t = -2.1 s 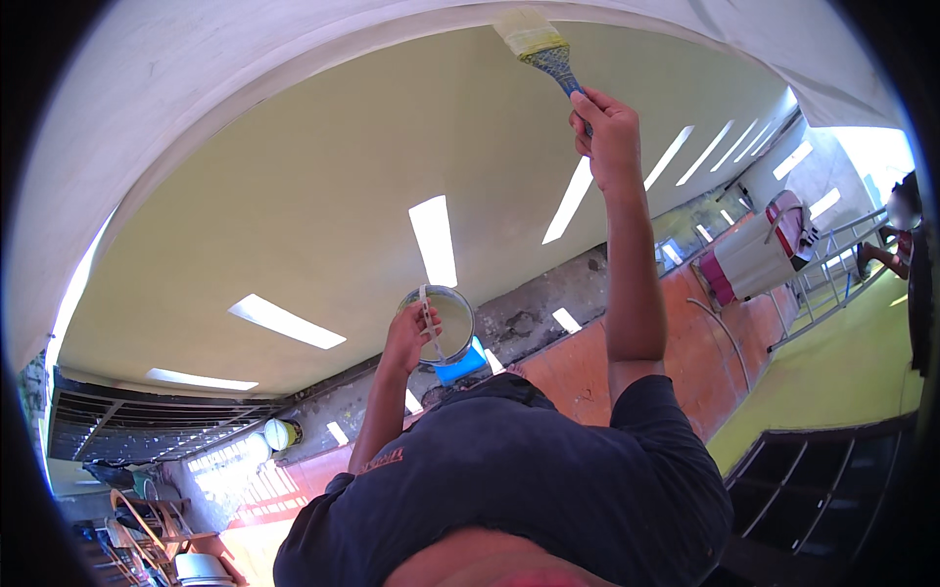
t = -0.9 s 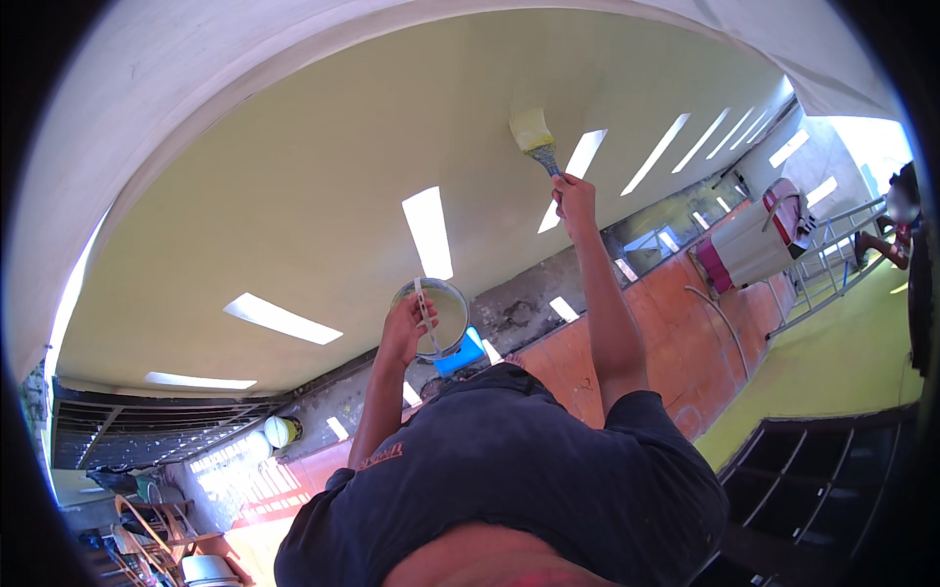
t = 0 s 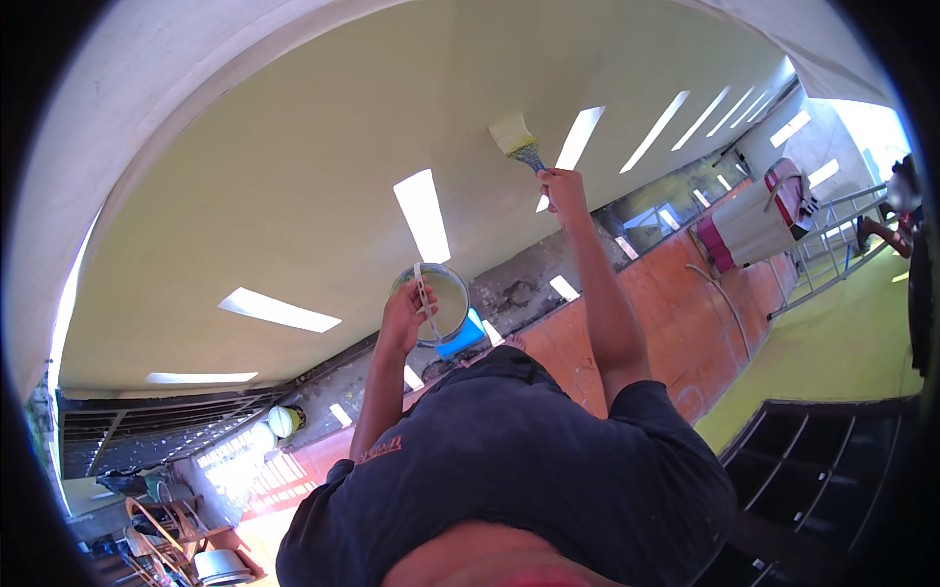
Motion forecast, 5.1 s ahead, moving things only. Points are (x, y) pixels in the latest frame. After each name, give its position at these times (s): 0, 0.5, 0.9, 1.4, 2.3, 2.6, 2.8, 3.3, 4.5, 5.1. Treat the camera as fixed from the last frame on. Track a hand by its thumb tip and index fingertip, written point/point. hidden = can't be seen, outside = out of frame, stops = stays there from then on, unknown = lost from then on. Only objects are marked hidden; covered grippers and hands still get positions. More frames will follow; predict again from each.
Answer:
paintbrush with blue handle: (526, 153) (550, 44) (514, 184) (563, 41) (606, 250) (617, 250) (631, 244) hidden (673, 257) (658, 290)
small paint bucket with white handle: (430, 304) (432, 303) (425, 309) (431, 304) (544, 269) (613, 259) (644, 260) (682, 256) (666, 252) (648, 276)
left hand: (411, 281)/(425, 280) (409, 285)/(423, 283) (405, 290)/(420, 289) (412, 286)/(425, 285) (527, 229)/(539, 238) (592, 220)/(602, 225) (627, 219)/(633, 220) (676, 210)/(681, 217) (656, 214)/(658, 224) (642, 236)/(647, 252)
right hand: (540, 170)/(537, 172) (567, 84)/(559, 82) (523, 200)/(521, 204) (572, 74)/(564, 71) (646, 263)/(642, 257) (639, 245)/(636, 238) (641, 240)/(640, 231) (652, 246)/(649, 234) (692, 266)/(692, 262) (677, 307)/(671, 300)

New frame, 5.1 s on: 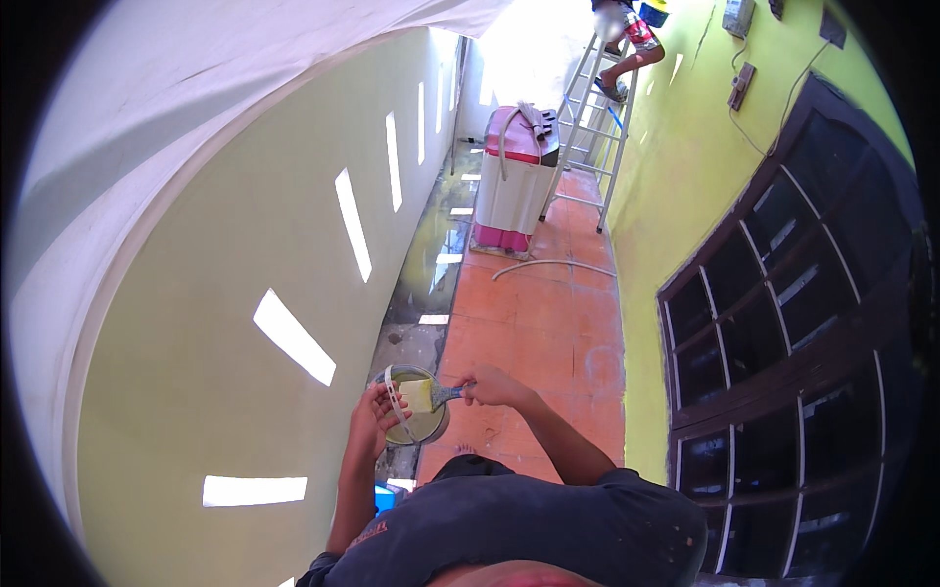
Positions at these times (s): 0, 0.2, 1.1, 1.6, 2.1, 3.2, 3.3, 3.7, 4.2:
paintbrush with blue handle: (438, 395) (429, 401) (373, 413) (200, 324) (239, 367) (160, 342) (137, 327) (229, 395) (162, 365)
small paint bucket with white handle: (410, 406) (392, 417) (321, 461) (286, 497) (287, 510) (297, 505) stops
left hand: (372, 386)/(392, 386) (360, 395)/(381, 394) (287, 449)/(306, 443) (258, 492)/(271, 482) (257, 508)/(270, 497) (269, 502)/(282, 492) stops
right hand: (467, 391)/(458, 388) (457, 400)/(449, 396) (404, 412)/(395, 406) (228, 348)/(226, 327) (255, 376)/(257, 360) (189, 361)/(185, 342) (170, 355)/(166, 333) (238, 394)/(237, 379) (190, 383)/(186, 364)

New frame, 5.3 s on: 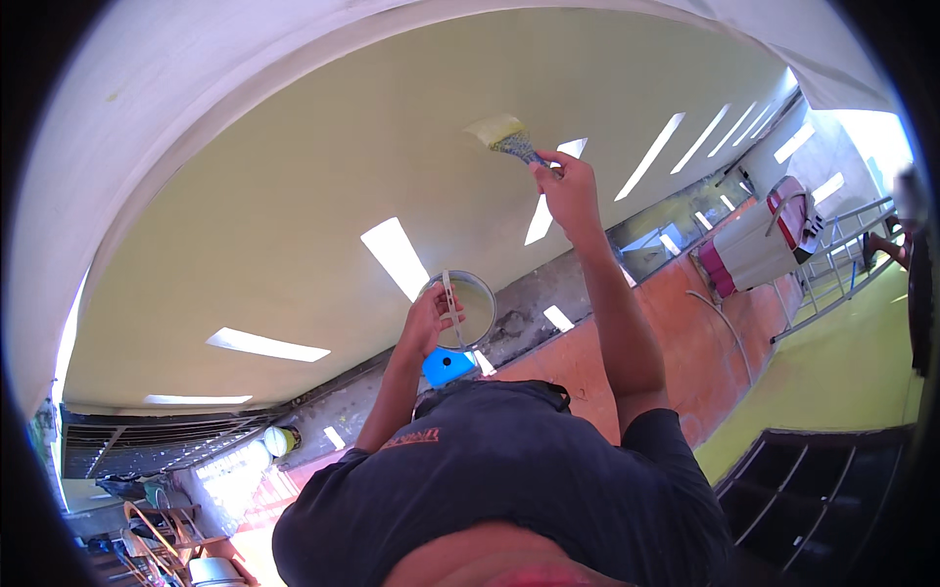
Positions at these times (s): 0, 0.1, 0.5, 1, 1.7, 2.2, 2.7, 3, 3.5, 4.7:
paintbrush with blue handle: (515, 145) (520, 126) (541, 115) (580, 29) (550, 131) (519, 193) (542, 90) (508, 202) (514, 77) (542, 142)
right hand: (531, 178)/(535, 169) (540, 151)/(543, 141) (557, 144)/(561, 133) (597, 71)/(597, 61) (566, 149)/(569, 142) (528, 213)/(532, 203) (548, 138)/(553, 123) (515, 221)/(520, 210) (525, 128)/(531, 112) (551, 170)/(554, 160)

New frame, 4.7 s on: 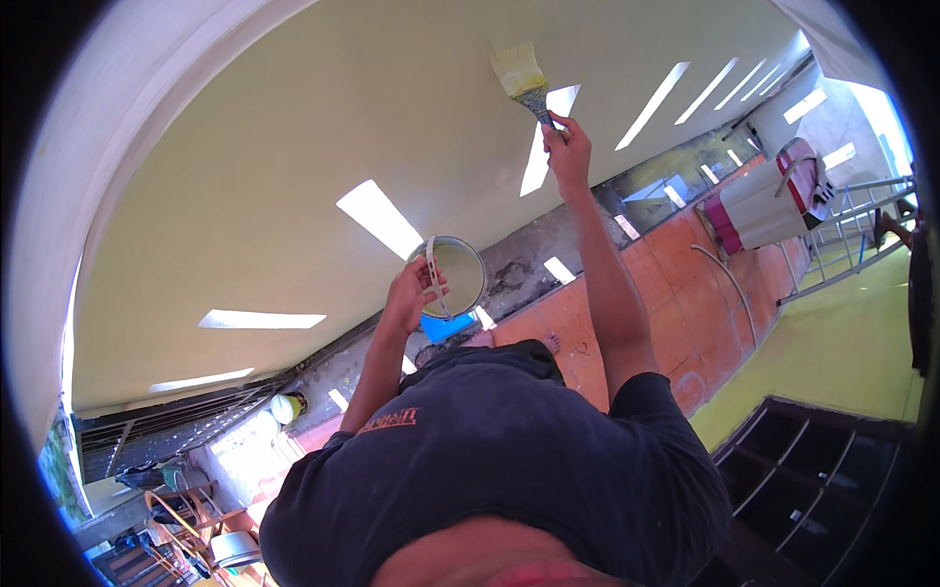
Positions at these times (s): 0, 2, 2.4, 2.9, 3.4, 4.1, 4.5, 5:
paintbrush with blue handle: (532, 97) (572, 269) (552, 278) (571, 268) (591, 257) (606, 259) (606, 107) (567, 51)
small paint bucket with white handle: (445, 277) (536, 311) (574, 303) (584, 285) (582, 290) (560, 283) (527, 263) (477, 253)
left hand: (417, 259)/(435, 261) (491, 289)/(510, 278) (531, 274)/(549, 260) (545, 254)/(570, 243) (547, 269)/(567, 261) (520, 255)/(543, 255) (488, 238)/(514, 242) (446, 225)/(473, 231)
right hand: (542, 127)/(545, 116) (603, 256)/(591, 246) (547, 271)/(544, 260) (555, 271)/(539, 254) (611, 244)/(604, 231) (635, 267)/(634, 266) (623, 140)/(621, 125) (579, 78)/(586, 60)

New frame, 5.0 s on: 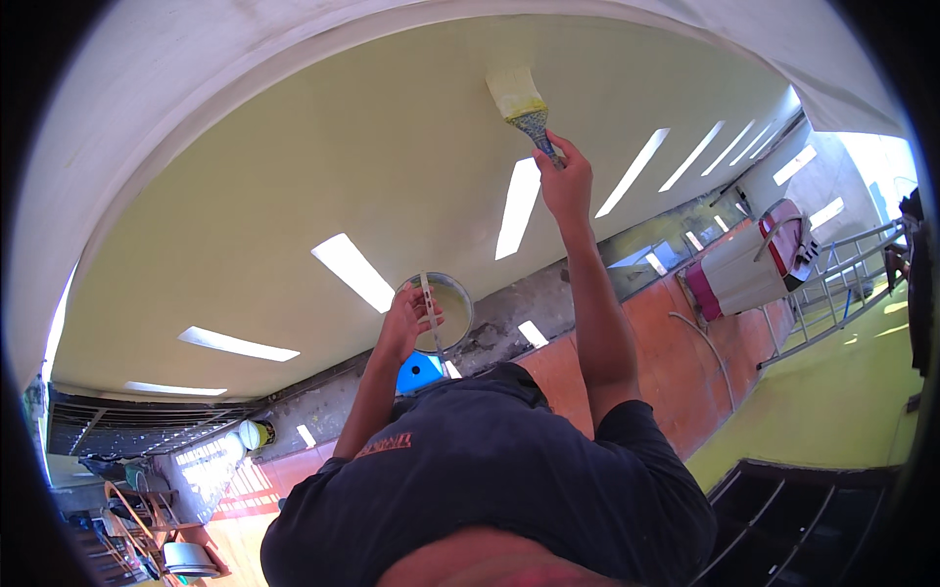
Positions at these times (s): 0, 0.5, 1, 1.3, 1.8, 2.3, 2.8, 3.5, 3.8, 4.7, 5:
paintbrush with blue handle: (530, 122) (545, 64) (538, 88) (528, 86) (516, 142) (508, 126) (519, 193) (541, 114) (541, 157) (536, 156) (562, 89)
right hand: (538, 149)/(548, 131) (558, 98)/(568, 82) (549, 114)/(559, 96) (540, 113)/(551, 94) (527, 170)/(536, 154) (516, 152)/(526, 132) (529, 210)/(536, 196) (554, 146)/(560, 132) (553, 173)/(559, 161) (549, 170)/(553, 164) (573, 126)/(577, 112)

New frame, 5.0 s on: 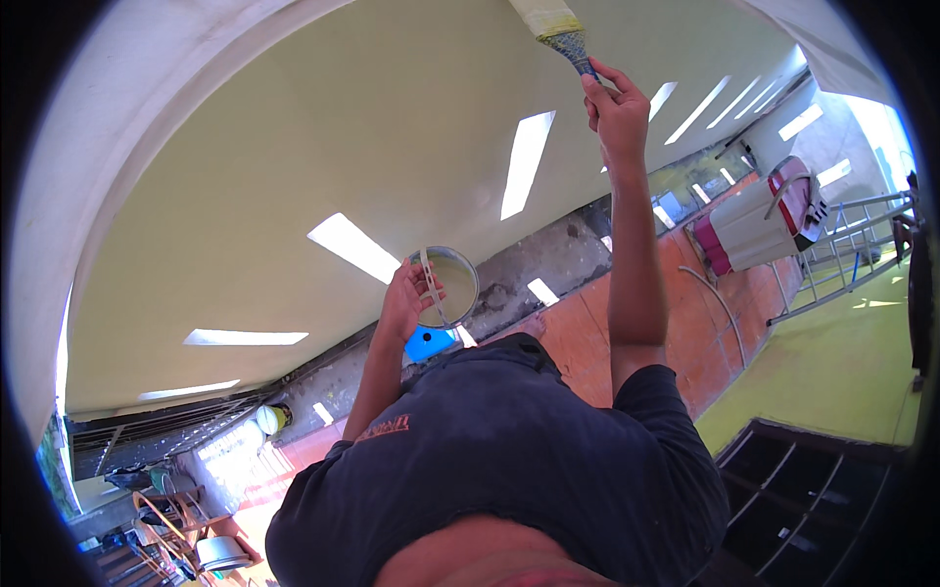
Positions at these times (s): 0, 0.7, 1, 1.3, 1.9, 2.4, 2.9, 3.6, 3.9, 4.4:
paintbrush with blue handle: (567, 43) (525, 86) (511, 113) (501, 188) (508, 127) (509, 201) (580, 13) (533, 66) (509, 60) (516, 41)
right hand: (582, 82)/(585, 67) (545, 118)/(548, 105) (525, 145)/(530, 129) (507, 211)/(513, 198) (526, 155)/(528, 139) (517, 215)/(523, 208) (606, 49)/(603, 36) (561, 91)/(558, 82) (527, 98)/(530, 80) (544, 76)/(543, 59)

